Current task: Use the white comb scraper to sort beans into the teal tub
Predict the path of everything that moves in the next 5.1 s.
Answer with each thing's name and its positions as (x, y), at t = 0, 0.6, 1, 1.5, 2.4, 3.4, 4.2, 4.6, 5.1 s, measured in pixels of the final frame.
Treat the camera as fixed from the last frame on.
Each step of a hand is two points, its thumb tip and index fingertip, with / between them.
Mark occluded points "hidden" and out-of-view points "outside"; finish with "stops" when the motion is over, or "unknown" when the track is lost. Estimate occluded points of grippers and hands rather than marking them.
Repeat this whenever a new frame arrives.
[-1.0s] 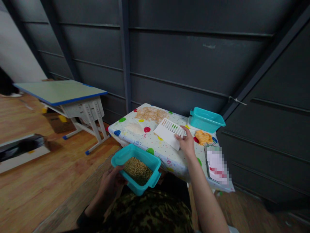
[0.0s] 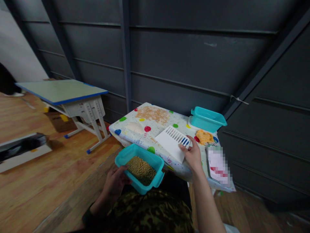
white comb scraper: (173, 143) (166, 148) (170, 137) (166, 140) (180, 131) (172, 131) (172, 131) (170, 132) (167, 134)
right hand: (180, 144)/(185, 136) (174, 149)/(178, 140) (176, 138)/(181, 131) (173, 142)/(177, 135) (185, 134)/(192, 126) (177, 132)/(181, 125) (178, 131)/(182, 124) (176, 132)/(179, 125) (174, 135)/(177, 126)

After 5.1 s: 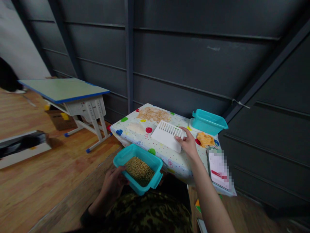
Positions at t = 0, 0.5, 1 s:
white comb scraper: (168, 135) (165, 143) (181, 131)
right hand: (176, 136)/(178, 128) (172, 143)/(174, 134) (186, 133)/(192, 126)

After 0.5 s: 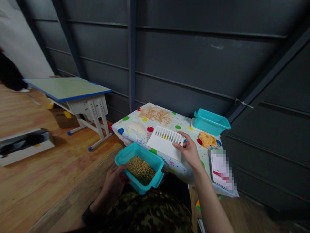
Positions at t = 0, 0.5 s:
white comb scraper: (166, 142) (182, 131)
right hand: (173, 143)/(176, 134) (187, 133)/(194, 126)

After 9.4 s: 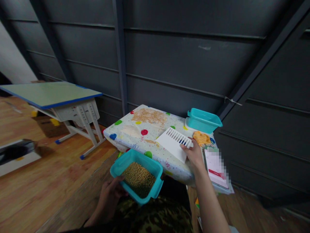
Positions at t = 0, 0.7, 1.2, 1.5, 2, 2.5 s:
white comb scraper: (174, 144) (171, 152) (174, 147) (170, 148) (165, 149) (172, 145)
right hand: (181, 144)/(185, 138) (179, 152)/(183, 143) (181, 147)/(186, 142) (178, 148)/(183, 142) (173, 149)/(178, 142) (179, 145)/(185, 140)

